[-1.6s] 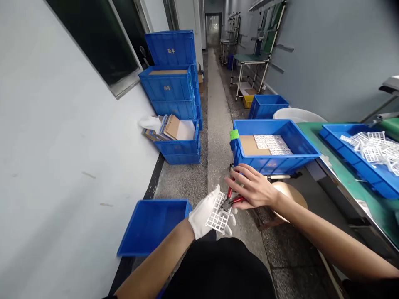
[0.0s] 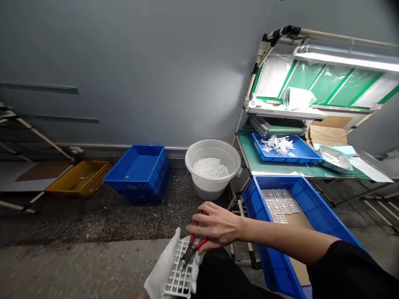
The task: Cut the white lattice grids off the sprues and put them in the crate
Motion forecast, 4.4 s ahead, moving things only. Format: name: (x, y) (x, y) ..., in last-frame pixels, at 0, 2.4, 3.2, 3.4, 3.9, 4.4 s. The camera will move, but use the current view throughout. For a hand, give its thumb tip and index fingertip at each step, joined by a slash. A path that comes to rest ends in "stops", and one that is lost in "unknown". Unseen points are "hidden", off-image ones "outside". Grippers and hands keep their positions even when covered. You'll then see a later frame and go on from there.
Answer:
red-handled cutting pliers: (191, 249) (284, 183) (296, 216) (300, 216) (277, 172) (241, 142)
white lattice grid: hidden (277, 178) (289, 216) stops
white lattice grid: hidden (270, 145) (270, 145) (269, 144) (271, 145) (239, 140)
right hand: (203, 259)/(190, 228) (278, 177)/(278, 182) (295, 215)/(295, 219) (298, 212)/(294, 219) (274, 173)/(282, 173) (239, 144)/(247, 140)

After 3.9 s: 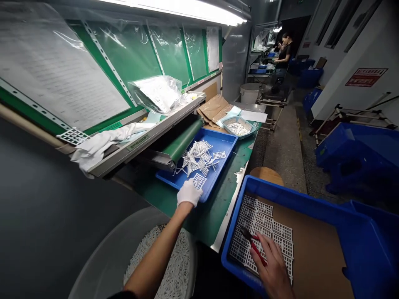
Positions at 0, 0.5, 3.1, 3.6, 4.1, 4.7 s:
red-handled cutting pliers: (252, 242) outside (254, 259) (300, 217) (269, 223) (214, 235)
white lattice grid: (198, 181) (159, 276) (234, 244) (288, 217) (285, 221) (285, 221)
white lattice grid: hidden hidden (205, 166) (205, 166) (203, 166) (189, 187)
left hand: (201, 189)/(195, 184) outside/(138, 285) (192, 279)/(198, 260) unknown
right hand: (254, 252)/(256, 233) outside/(163, 287) (237, 255)/(241, 255) (293, 214)/(297, 218) unknown

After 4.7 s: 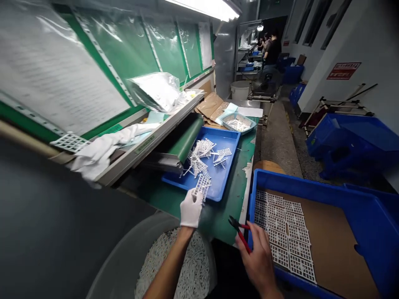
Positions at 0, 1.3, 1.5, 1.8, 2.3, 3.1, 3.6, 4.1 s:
red-handled cutting pliers: (240, 232) outside outside outside outside outside outside outside
white lattice grid: (201, 187) hidden hidden hidden outside outside outside outside
right hand: (241, 240)/(249, 224) outside outside outside outside outside outside outside

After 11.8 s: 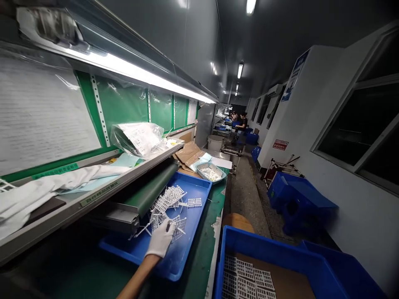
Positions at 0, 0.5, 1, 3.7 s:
white lattice grid: (176, 228) (187, 279) outside hidden
left hand: (174, 221)/(173, 226) (176, 266)/(177, 266) outside unknown

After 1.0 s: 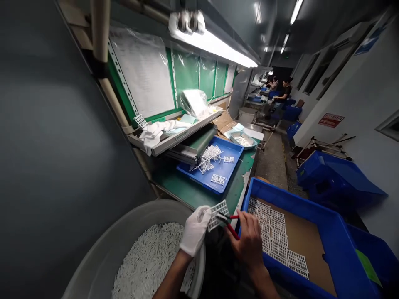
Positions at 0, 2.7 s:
red-handled cutting pliers: (229, 223) outside
right hand: (225, 230)/(235, 215) outside

